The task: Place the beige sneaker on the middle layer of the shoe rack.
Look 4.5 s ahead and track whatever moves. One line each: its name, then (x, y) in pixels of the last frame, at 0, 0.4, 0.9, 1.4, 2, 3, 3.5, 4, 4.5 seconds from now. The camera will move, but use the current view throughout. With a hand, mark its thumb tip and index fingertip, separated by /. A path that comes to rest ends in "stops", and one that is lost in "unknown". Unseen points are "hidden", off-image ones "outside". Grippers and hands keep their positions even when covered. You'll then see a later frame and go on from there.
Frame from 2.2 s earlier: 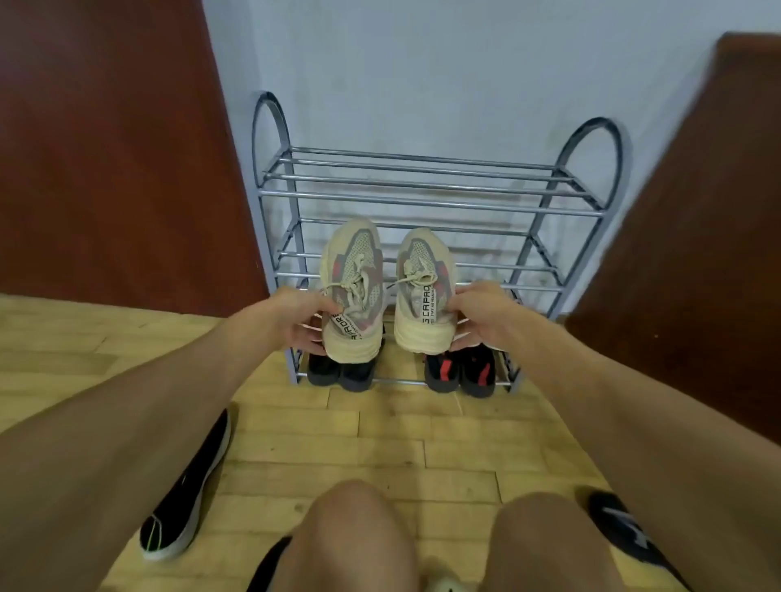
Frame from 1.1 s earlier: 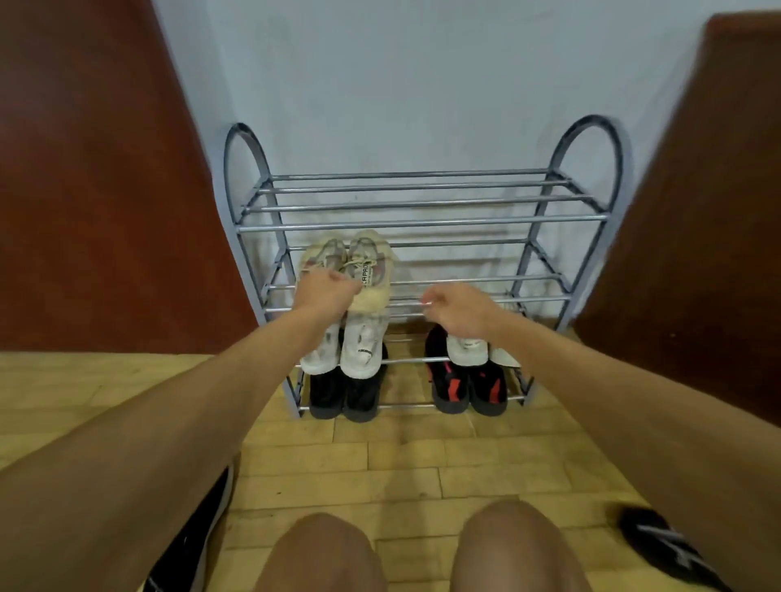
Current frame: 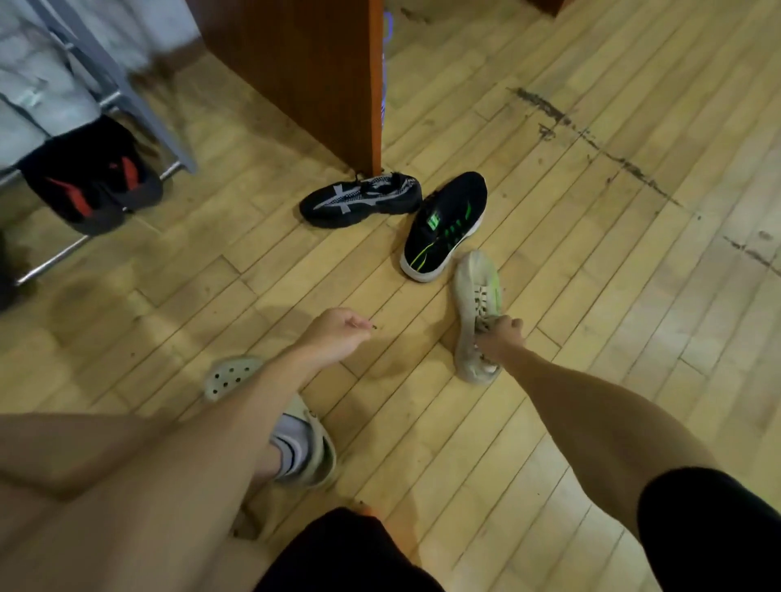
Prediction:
beige knit sneaker with lime mark: (477, 315) (461, 313) (401, 272) hidden hidden outside outside outside outside
left hand: (373, 329)/(375, 326) (350, 326)/(357, 322) (251, 265)/(260, 265) outside outside outside outside outside outside
right hand: (477, 340)/(499, 328) (454, 352)/(460, 347) (401, 304)/(399, 292) outside outside outside outside outside outside

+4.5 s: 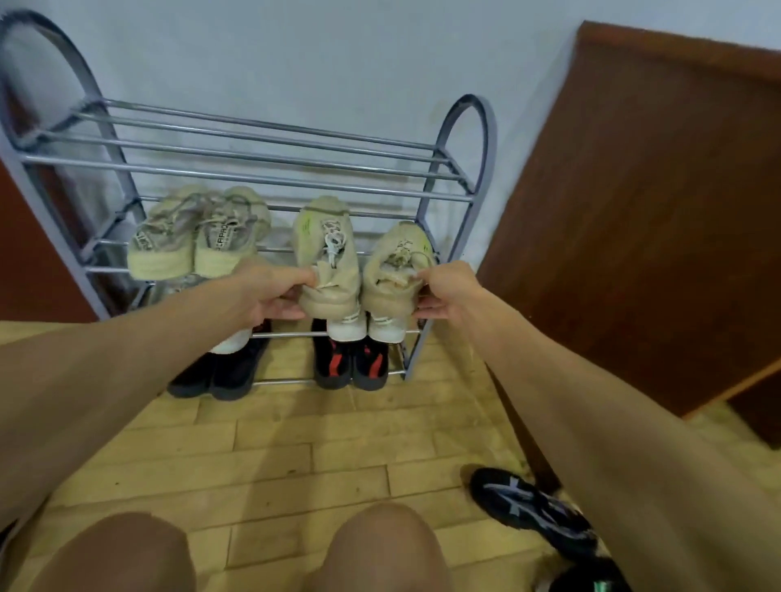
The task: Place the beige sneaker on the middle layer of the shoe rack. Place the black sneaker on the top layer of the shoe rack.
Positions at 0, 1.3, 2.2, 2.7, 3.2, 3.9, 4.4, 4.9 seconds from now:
beige knit sneaker with lime mark: (395, 271) (397, 242) stops
beige knit sneaker with lime mark: (327, 256) (345, 242) stops
black sneaker with grey mesh pattern: (532, 511) (532, 511) (531, 504) (461, 527) (442, 541) (410, 411) (29, 320) outside
left hand: (322, 287)/(313, 286) (447, 332)/(439, 325) (468, 521)/(468, 517) (429, 515)/(429, 509) (400, 531)/(403, 532) (325, 410)/(327, 417) outside outside
right hand: (416, 277)/(421, 278) (512, 384)/(493, 368) (547, 545)/(555, 510) (471, 543)/(467, 537) (473, 558)/(480, 553) (440, 448)/(443, 421) (137, 328)/(142, 293) outside

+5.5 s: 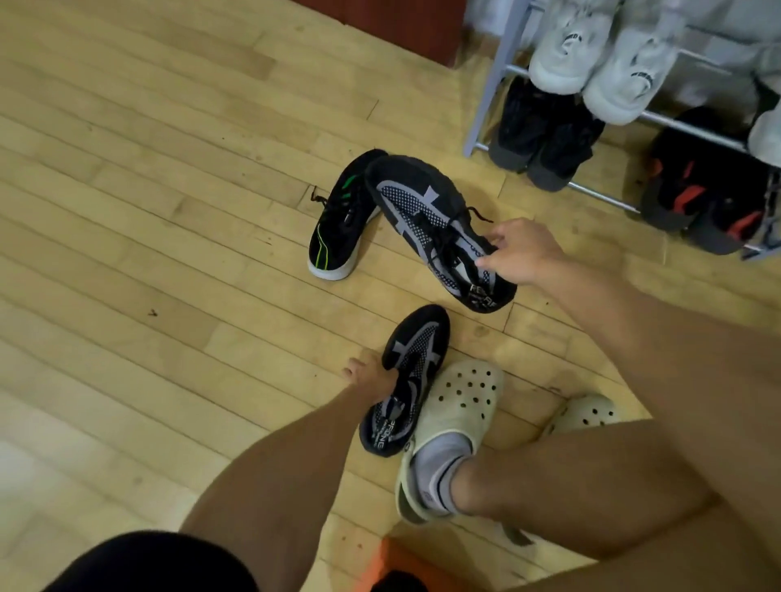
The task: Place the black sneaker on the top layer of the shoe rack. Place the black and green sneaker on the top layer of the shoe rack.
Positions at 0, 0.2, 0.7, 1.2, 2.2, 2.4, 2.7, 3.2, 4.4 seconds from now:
black sneaker with grey mesh pattern: (439, 233) (446, 240) (489, 204) outside outside outside outside outside outside
black sneaker with grey mesh pattern: (406, 378) (408, 382) (412, 344) (679, 41) outside outside outside outside outside
black and green sneaker: (344, 215) (344, 215) (344, 215) (344, 215) (344, 215) (344, 215) (344, 215) (344, 215) (350, 241)
left hand: (394, 374)/(376, 365) (392, 398)/(384, 372) (387, 377)/(389, 362) (589, 153)/(590, 124) outside outside outside outside (369, 262)/(356, 261)
right hand: (475, 260)/(479, 237) (478, 274)/(482, 259) (532, 253)/(535, 226) outside outside outside outside outside (484, 225)/(484, 225)

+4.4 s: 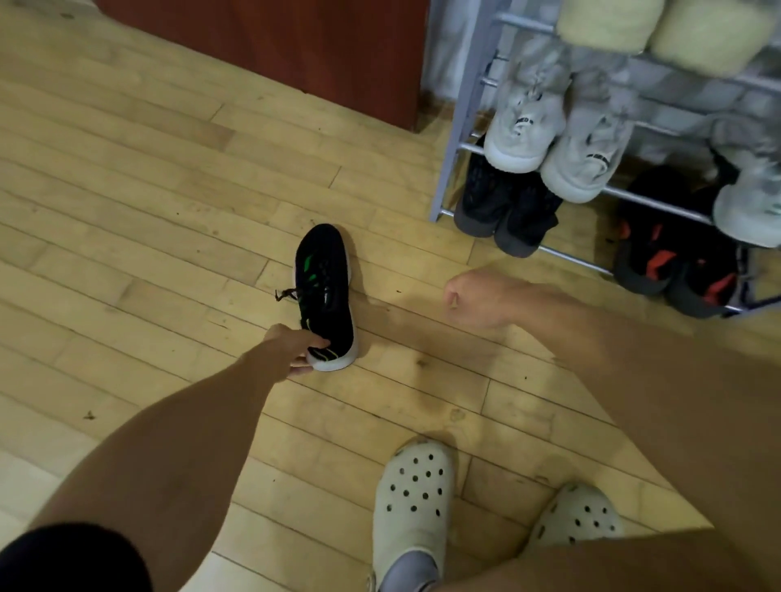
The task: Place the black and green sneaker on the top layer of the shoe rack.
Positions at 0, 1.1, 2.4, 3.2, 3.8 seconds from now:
black and green sneaker: (325, 297) outside outside hidden hidden
left hand: (328, 351)/(315, 349) outside outside unknown
right hand: (446, 314)/(447, 310) outside outside unknown

